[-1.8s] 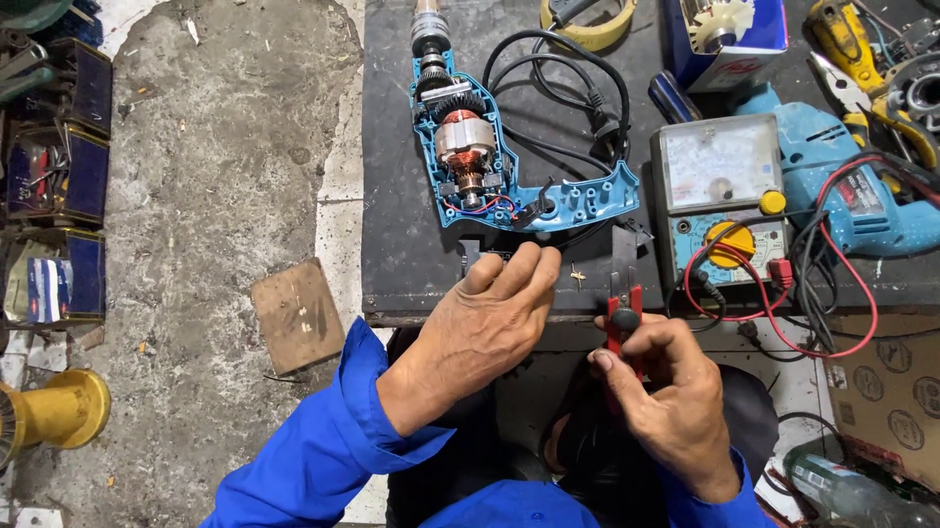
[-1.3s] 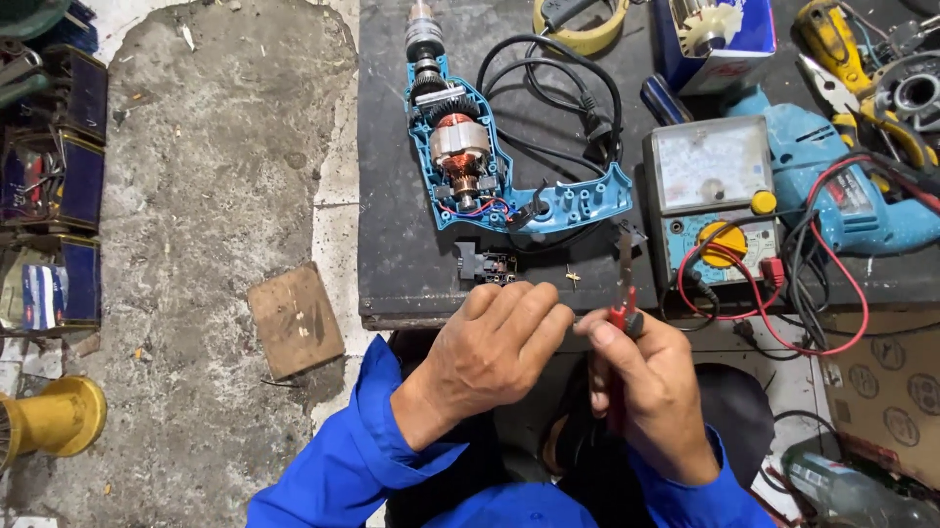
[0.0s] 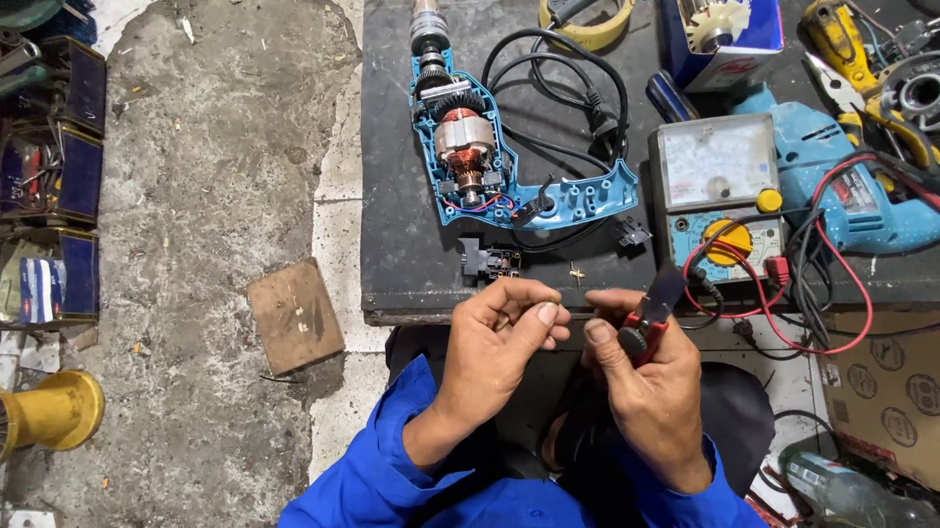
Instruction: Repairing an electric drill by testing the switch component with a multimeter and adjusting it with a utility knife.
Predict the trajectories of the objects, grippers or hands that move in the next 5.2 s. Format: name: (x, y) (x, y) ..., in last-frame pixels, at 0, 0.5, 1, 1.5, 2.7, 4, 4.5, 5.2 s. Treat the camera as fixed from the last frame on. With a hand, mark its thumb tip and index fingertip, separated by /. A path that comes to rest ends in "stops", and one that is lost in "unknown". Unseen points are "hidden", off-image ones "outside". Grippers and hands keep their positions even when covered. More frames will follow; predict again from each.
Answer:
red utility knife: (642, 329) (601, 326) (575, 335) (581, 323) (641, 335) (579, 333) stops
left hand: (552, 308)/(557, 301) (555, 309)/(560, 298) (557, 313)/(563, 308) (562, 311)/(569, 309) (563, 318)/(574, 309) (560, 300)/(531, 311) stops
right hand: (591, 324)/(594, 299) (608, 336)/(584, 272) (582, 336)/(568, 273) (590, 326)/(561, 285) (580, 319)/(578, 315) (590, 323)/(571, 308) stops

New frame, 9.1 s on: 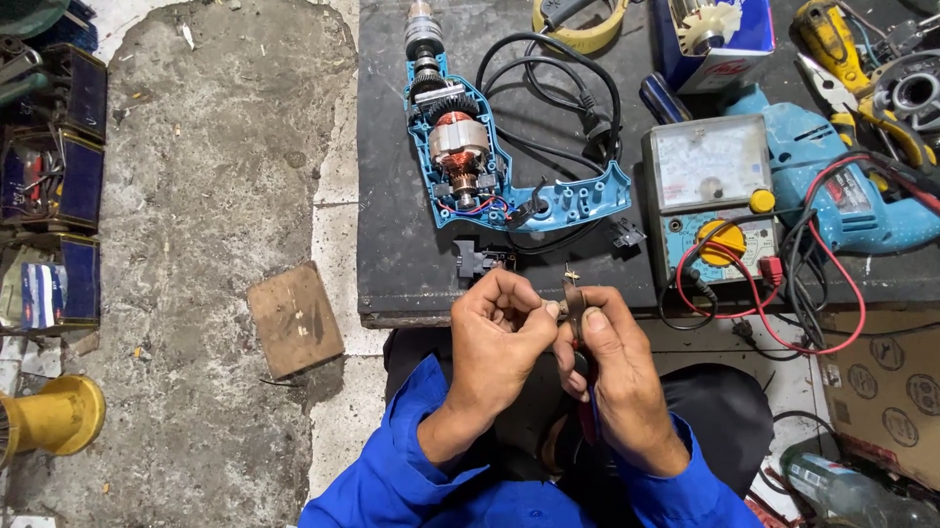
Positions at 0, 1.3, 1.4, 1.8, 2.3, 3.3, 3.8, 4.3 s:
red utility knife: (579, 343) (580, 333) (584, 338) (580, 335) (592, 348) (901, 167) (799, 162) (799, 162)
left hand: (554, 306)/(536, 311) (565, 301)/(545, 309) (563, 303)/(545, 309) (563, 304)/(545, 309) (559, 303)/(539, 308) (564, 302)/(549, 300) (527, 281)/(511, 287) (521, 276)/(503, 287)
right hand: (588, 313)/(561, 310) (591, 315)/(571, 311) (595, 312)/(569, 312) (590, 320)/(571, 311) (604, 308)/(570, 310) (714, 149)/(737, 129) unknown

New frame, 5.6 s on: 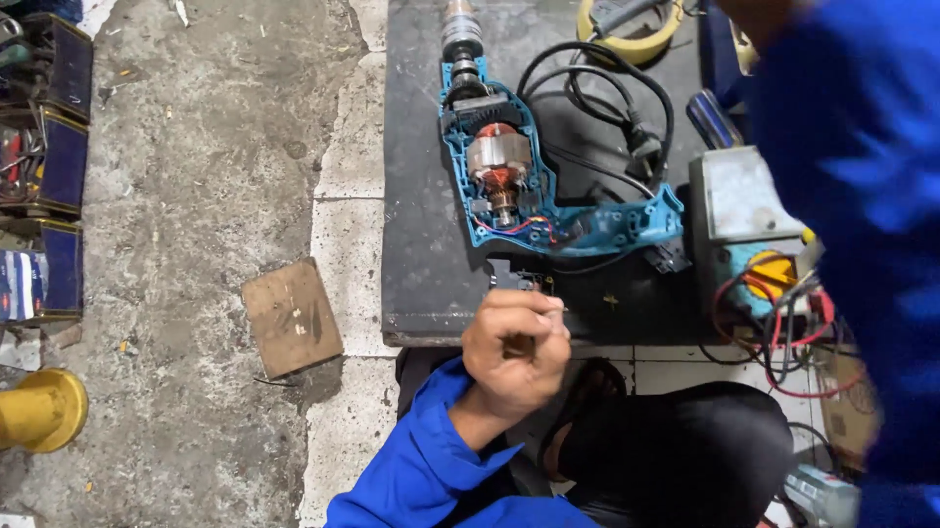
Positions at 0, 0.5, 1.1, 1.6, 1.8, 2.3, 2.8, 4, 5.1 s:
small brass switch contact: hidden (522, 321) (553, 321) (599, 362) (600, 365) (666, 365) hidden hidden hidden
dark sandpaper piece: hidden (613, 369) (598, 321) (621, 325) (621, 325) (625, 326) (621, 320) stops
left hand: (557, 314)/(544, 332) (510, 328)/(494, 337) (542, 324)/(530, 330) (588, 358)/(573, 356) (594, 365)/(581, 356) (616, 369)/(628, 356) (627, 355)/(631, 345) stops
right hand: (792, 290)/(739, 350) (619, 416)/(621, 321) (608, 370)/(613, 305) (604, 371)/(610, 355) (609, 376)/(611, 368) (680, 369)/(674, 364) (656, 332)/(649, 334) (673, 338)/(649, 331) (631, 383)/(637, 325)

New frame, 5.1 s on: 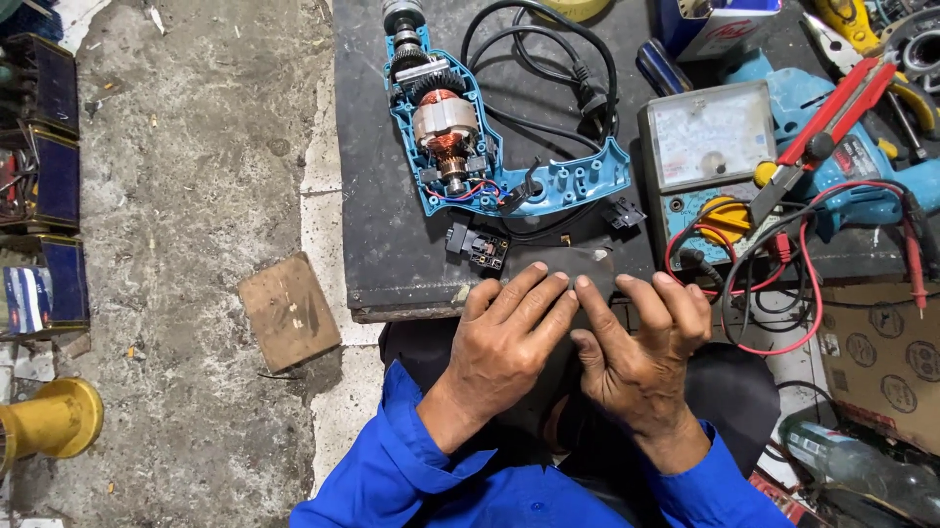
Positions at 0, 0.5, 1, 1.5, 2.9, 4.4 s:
right hand: (577, 335)/(583, 280) (577, 337)/(583, 276) (577, 330)/(579, 274) (574, 328)/(578, 275) (575, 316)/(577, 267) (597, 314)/(578, 299)

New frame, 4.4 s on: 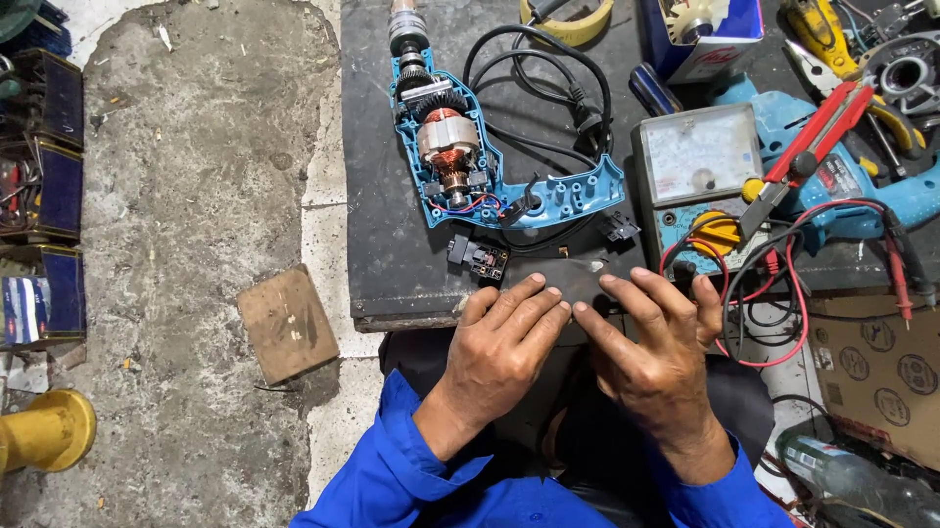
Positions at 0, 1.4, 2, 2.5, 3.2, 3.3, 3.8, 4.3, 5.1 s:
small brass switch contact: hidden hidden hidden hidden (571, 287) (571, 287) (571, 287) (587, 293) (614, 303)
right hand: (595, 323)/(576, 308) (585, 315)/(566, 286) (588, 315)/(566, 283) (582, 305)/(559, 269) (624, 327)/(592, 281) (616, 327)/(586, 287) (607, 324)/(584, 282) (593, 322)/(570, 304) (625, 305)/(620, 297)

